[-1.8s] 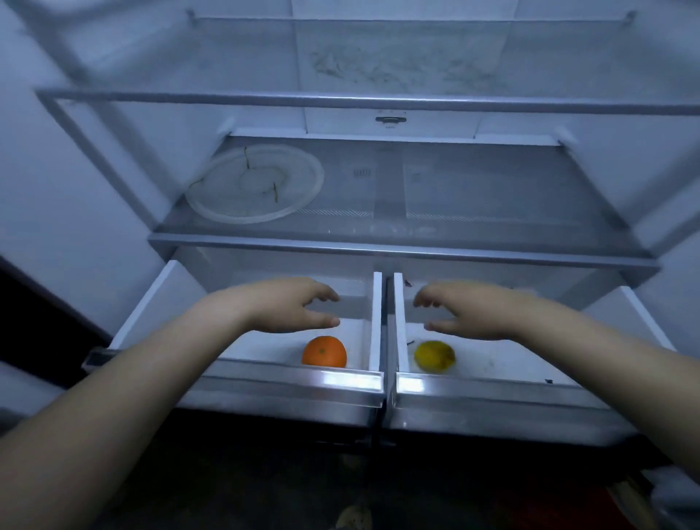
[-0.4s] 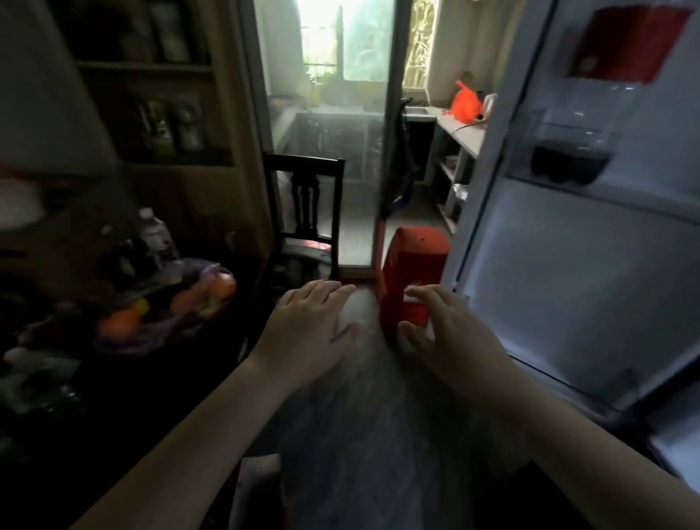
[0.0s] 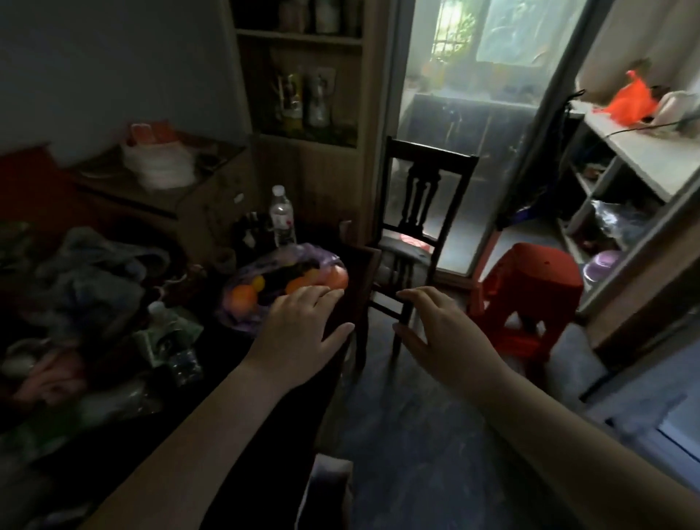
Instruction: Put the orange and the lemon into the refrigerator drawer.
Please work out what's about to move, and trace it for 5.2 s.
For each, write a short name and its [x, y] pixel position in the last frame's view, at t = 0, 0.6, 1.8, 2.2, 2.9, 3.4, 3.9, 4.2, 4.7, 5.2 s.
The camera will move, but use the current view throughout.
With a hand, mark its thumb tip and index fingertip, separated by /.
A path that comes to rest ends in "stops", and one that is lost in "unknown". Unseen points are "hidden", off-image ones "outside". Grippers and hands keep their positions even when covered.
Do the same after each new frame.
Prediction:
orange: [241, 299] [241, 299] [241, 289] [245, 294] [254, 284] [248, 264] [274, 262] [380, 258] [652, 383] hidden
lemon: [257, 283] [257, 283] [252, 278] [256, 284] [271, 270] [279, 247] [323, 250] [444, 257] outside hidden
left hand: [351, 322]/[340, 293] [278, 297]/[262, 283] [253, 294]/[230, 283] [255, 299]/[233, 283] [264, 290]/[238, 272] [261, 274]/[234, 246] [291, 281]/[272, 231] [389, 285]/[385, 223] [648, 436]/[691, 334] unknown
right hand: [394, 324]/[396, 291] [315, 291]/[307, 273] [261, 286]/[246, 274] [265, 292]/[251, 279] [278, 278]/[261, 263] [283, 264]/[268, 232] [320, 271]/[311, 230] [434, 287]/[438, 230] outside unknown

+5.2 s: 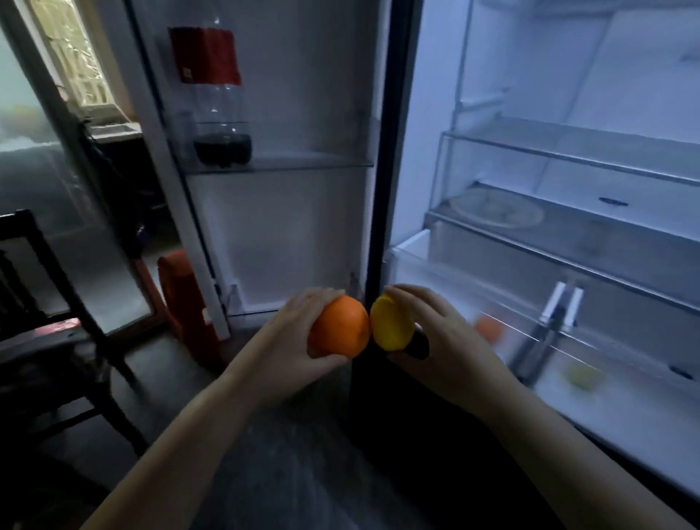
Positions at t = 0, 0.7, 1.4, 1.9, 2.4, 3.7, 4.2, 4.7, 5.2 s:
orange: [340, 327] [597, 323] [541, 262] [523, 284] [517, 301] [509, 318] stops
lemon: [392, 322] [655, 349] [610, 295] [602, 327] [576, 346] [570, 364] [573, 370] [573, 370] hidden
left hand: [351, 358]/[347, 287] [587, 351]/[613, 297] [534, 281]/[558, 247] [516, 297]/[536, 274] [513, 312]/[527, 292] [501, 328]/[522, 309] [544, 268]/[551, 258] [523, 239]/[517, 224] [497, 257]/[472, 235]
right hand: [389, 354]/[384, 288] [637, 377]/[665, 317] [595, 306]/[613, 269] [596, 338]/[599, 305] [570, 350]/[570, 325] [561, 368]/[564, 337] [584, 292]/[582, 275] [537, 247]/[550, 230] [538, 267]/[534, 245]

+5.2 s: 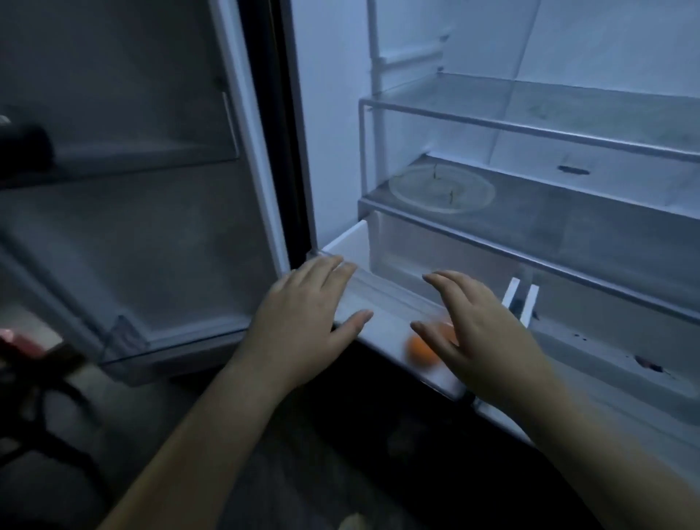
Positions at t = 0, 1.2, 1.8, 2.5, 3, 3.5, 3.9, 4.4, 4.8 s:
left hand: [365, 309]/[348, 270] outside outside outside outside outside outside outside unknown
right hand: [413, 321]/[424, 278] outside outside outside outside outside outside outside outside

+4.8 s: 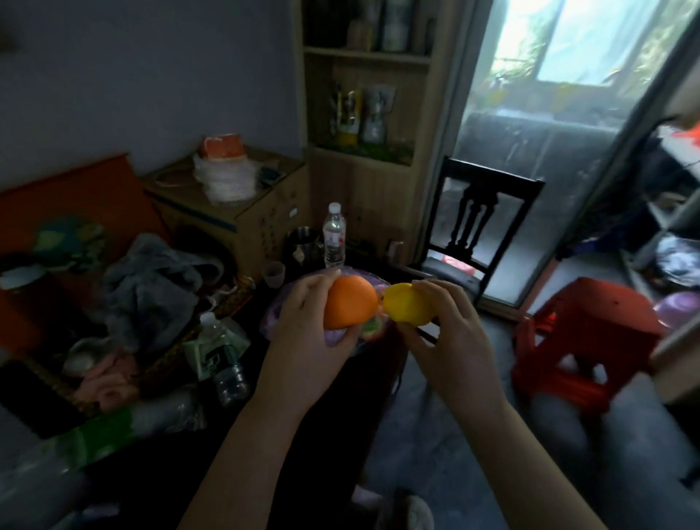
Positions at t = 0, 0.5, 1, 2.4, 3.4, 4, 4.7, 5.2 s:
orange: [350, 302] [630, 387] hidden hidden hidden hidden hidden hidden
lemon: [408, 304] outside hidden hidden hidden hidden hidden hidden
left hand: [367, 325]/[344, 266] [645, 444]/[640, 330] unknown
right hand: [398, 325]/[412, 284] outside unknown

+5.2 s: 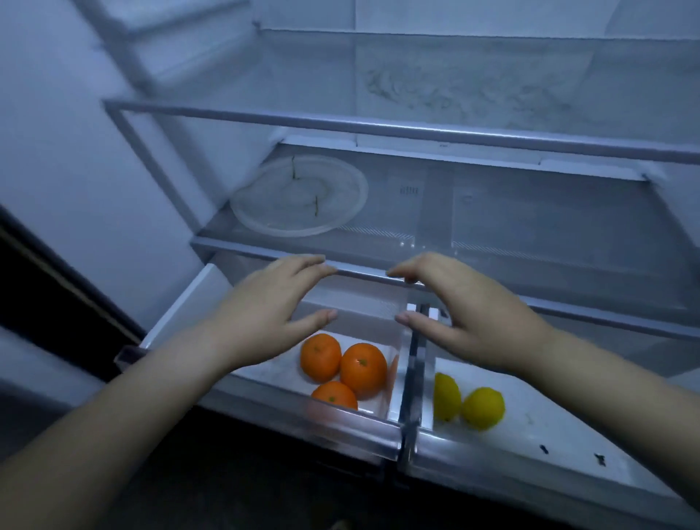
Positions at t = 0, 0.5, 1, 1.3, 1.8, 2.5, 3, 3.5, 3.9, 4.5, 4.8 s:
left hand: [337, 312]/[337, 268] [132, 421]/[92, 352] unknown
right hand: [396, 312]/[386, 273] [203, 367]/[192, 275] unknown

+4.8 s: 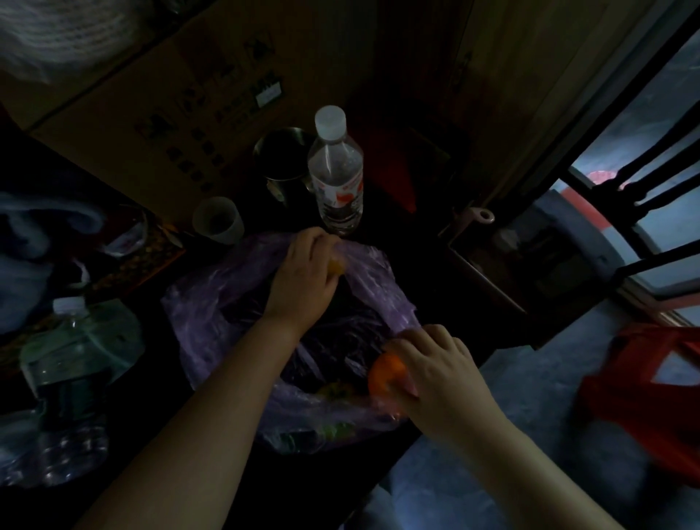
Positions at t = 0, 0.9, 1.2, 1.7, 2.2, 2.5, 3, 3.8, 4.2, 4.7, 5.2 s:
orange: [392, 379] [391, 389] [390, 390] [382, 357] [381, 350] [380, 351] [356, 371] hidden hidden hidden hidden
lemon: [334, 266] [334, 258] [336, 258] [331, 276] [340, 297] [333, 300] [292, 327] hidden hidden hidden hidden
left hand: [333, 275]/[334, 244] [333, 273]/[326, 247] [340, 277]/[334, 245] [334, 288]/[322, 250] [342, 317]/[336, 278] [334, 320]/[332, 278] [294, 353]/[284, 295] unknown
right hand: [381, 386]/[387, 354] [366, 411]/[375, 353] [369, 413]/[377, 339] [364, 385]/[379, 321] [368, 379]/[381, 318] [367, 380]/[379, 320] [332, 411]/[361, 330] unknown

